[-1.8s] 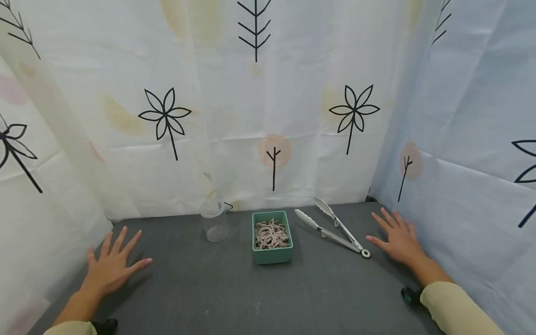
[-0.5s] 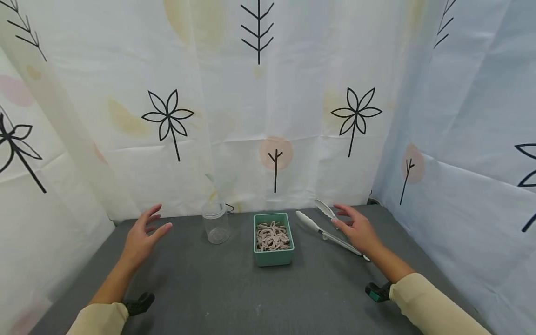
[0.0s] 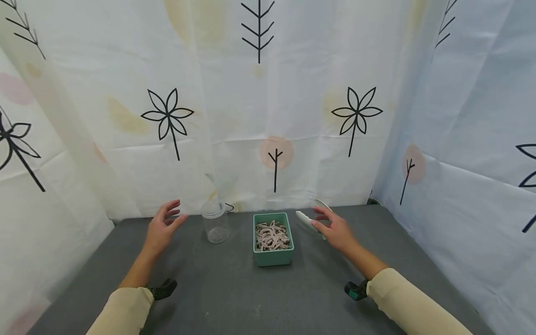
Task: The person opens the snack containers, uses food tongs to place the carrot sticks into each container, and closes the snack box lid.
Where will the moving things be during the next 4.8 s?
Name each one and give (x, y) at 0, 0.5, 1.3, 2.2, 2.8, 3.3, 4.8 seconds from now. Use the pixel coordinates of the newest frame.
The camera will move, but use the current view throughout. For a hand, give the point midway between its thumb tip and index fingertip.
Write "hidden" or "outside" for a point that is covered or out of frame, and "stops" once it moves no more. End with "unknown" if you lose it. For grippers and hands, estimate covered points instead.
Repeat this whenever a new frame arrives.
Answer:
clear plastic jar: (216, 228) (216, 228) (215, 227) (216, 227) (223, 227) (230, 232) (241, 241)
round clear plastic lid: (214, 210) (214, 210) (213, 208) (213, 209) (219, 209) (226, 214) (239, 222)
left hand: (180, 208) (194, 210) (208, 210) (210, 214) (217, 214) (226, 219) (237, 228)
right hand: (312, 216) (297, 223) (288, 235) stops

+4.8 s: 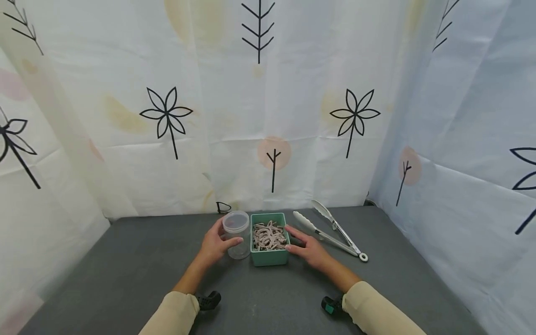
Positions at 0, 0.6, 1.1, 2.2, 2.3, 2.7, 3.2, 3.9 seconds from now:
right hand: (286, 238) (285, 238) (276, 223) (230, 225) stops

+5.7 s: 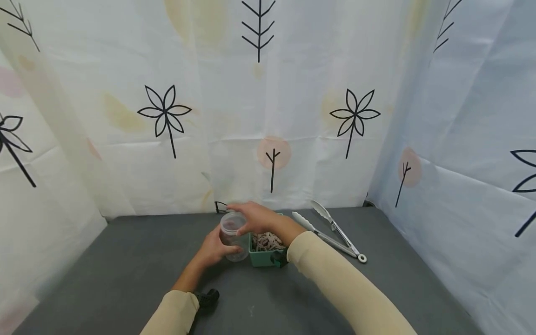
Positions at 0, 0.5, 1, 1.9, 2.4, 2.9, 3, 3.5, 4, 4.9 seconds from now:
round clear plastic lid: (234, 222) (233, 222) (234, 222) (233, 223) (233, 222) (233, 222) (233, 222) (233, 222) (235, 216) (254, 219)
right hand: (228, 223) (223, 223) (225, 225) (223, 225) (225, 226) (224, 224) (223, 222) (224, 222) (228, 218) (248, 222)

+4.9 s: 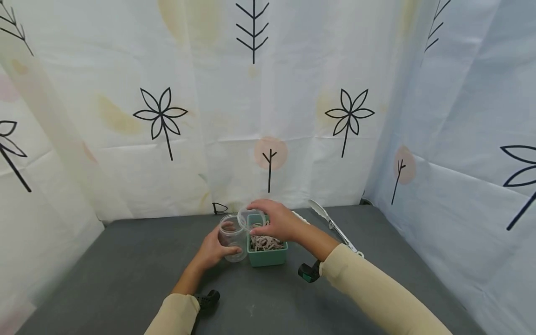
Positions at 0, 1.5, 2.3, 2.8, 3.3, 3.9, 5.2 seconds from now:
round clear plastic lid: (252, 219) (273, 273) (273, 288) stops
right hand: (246, 222) (271, 279) (271, 296) (281, 293) (297, 277) (317, 249) (339, 243)

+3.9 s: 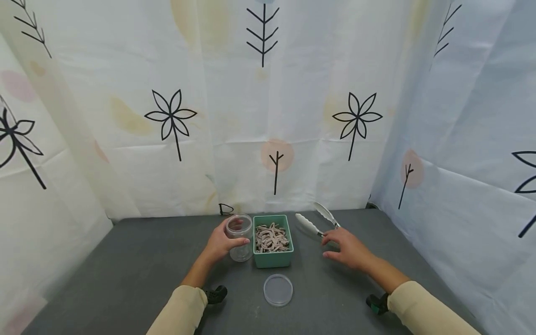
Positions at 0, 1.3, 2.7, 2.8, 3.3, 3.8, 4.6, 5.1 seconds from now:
white and steel food tongs: (332, 232) (335, 235) (333, 220) (332, 217) (329, 198) (311, 212) (294, 217) (291, 218)
right hand: (323, 252) (345, 247) (351, 218) (349, 214) (349, 196) (334, 201) (307, 206) (292, 207)

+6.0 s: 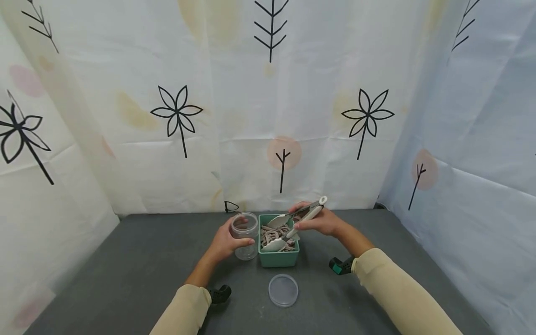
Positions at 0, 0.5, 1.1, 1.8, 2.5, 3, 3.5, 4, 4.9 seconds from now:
white and steel food tongs: (297, 220) (297, 224) (298, 223) (307, 214) (297, 198) (279, 205) (277, 210) (292, 207) (307, 218)
small bunch of pale pink sticks: hidden hidden (270, 229) (274, 216) (259, 203) (245, 213) (243, 219) (245, 251) (245, 251)
right hand: (291, 220) (291, 225) (292, 224) (302, 213) (290, 197) (272, 206) (272, 210) (287, 207) (304, 217)

